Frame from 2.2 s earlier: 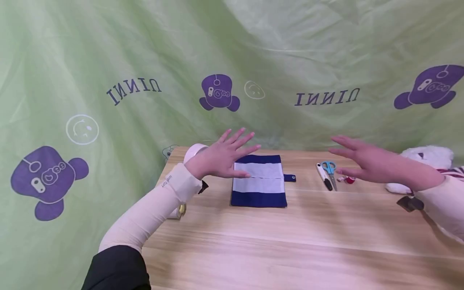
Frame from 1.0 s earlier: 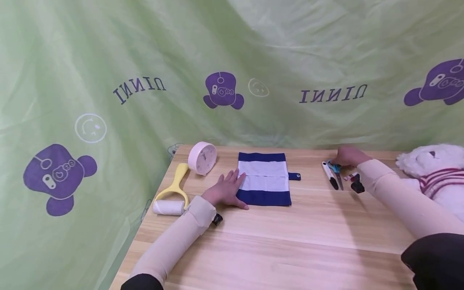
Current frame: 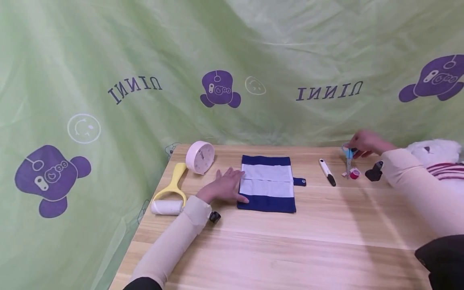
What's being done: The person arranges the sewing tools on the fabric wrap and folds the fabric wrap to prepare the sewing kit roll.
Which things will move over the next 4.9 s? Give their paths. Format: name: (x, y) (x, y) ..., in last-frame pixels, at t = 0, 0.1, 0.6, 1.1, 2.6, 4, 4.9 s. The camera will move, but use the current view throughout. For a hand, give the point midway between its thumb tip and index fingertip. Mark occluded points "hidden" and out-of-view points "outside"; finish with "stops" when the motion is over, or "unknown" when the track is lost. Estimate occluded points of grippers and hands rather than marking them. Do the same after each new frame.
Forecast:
blue-handled scissors: (349, 158) (350, 154) (297, 136) (258, 155) (248, 175) (248, 178) (248, 178)
right hand: (350, 149) (350, 144) (300, 130) (258, 145) (247, 165) (267, 146) (349, 149)

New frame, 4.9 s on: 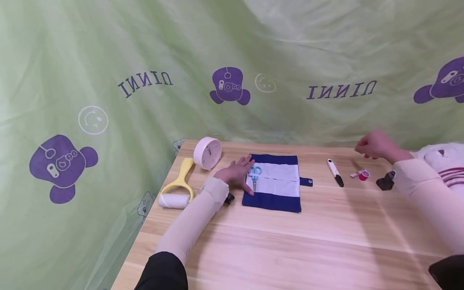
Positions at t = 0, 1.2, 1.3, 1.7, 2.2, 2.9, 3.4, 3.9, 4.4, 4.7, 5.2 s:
red thread spool: (364, 175) (318, 129) (301, 127) (269, 160) (267, 170) stops
right hand: (359, 150) (318, 128) (302, 128) (268, 157) (265, 170) stops

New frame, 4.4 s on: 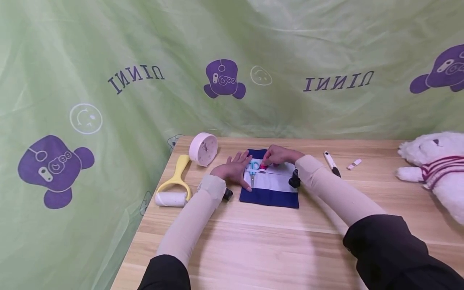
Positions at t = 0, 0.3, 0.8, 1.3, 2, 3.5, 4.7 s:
white thread snips with black tip: (331, 164) (331, 164) (331, 164) (331, 164) (331, 164) (332, 164) (283, 146)
right hand: (263, 166) (264, 166) (264, 167) (263, 166) (263, 169) (332, 159) (284, 140)

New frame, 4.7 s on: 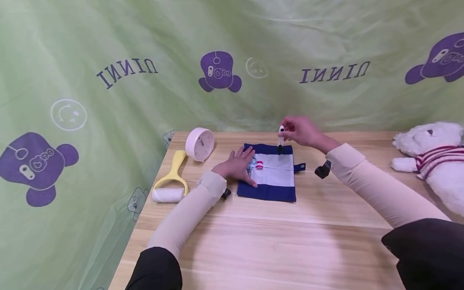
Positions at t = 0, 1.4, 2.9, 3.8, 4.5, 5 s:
white thread snips with black tip: (281, 140) (267, 159) (266, 172) stops
right hand: (281, 134) (267, 149) (267, 162) (375, 128) (360, 151) (356, 157)

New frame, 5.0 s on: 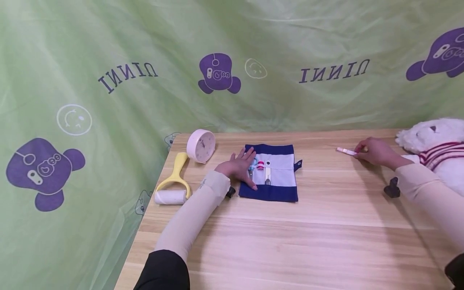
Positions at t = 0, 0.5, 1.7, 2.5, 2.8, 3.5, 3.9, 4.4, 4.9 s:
small pink-white needle case: (347, 151) (340, 137) (289, 161) (287, 163) (279, 157) stops
right hand: (357, 155) (348, 139) (291, 155) (287, 156) (280, 151) (276, 155) stops

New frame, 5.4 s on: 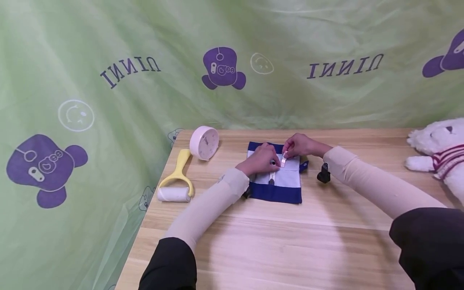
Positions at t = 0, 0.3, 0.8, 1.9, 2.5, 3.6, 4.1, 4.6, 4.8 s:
small pink-white needle case: (283, 160) (283, 160) (282, 159) (281, 161) (279, 164) (279, 169) (279, 173) stops
left hand: (281, 168) (280, 169) (280, 167) (278, 168) (279, 167) (264, 159) (261, 147) (256, 149) (250, 155)
right hand: (286, 156) (286, 156) (283, 157) (282, 156) (281, 157) (284, 160) (287, 155) (299, 217) (308, 213)

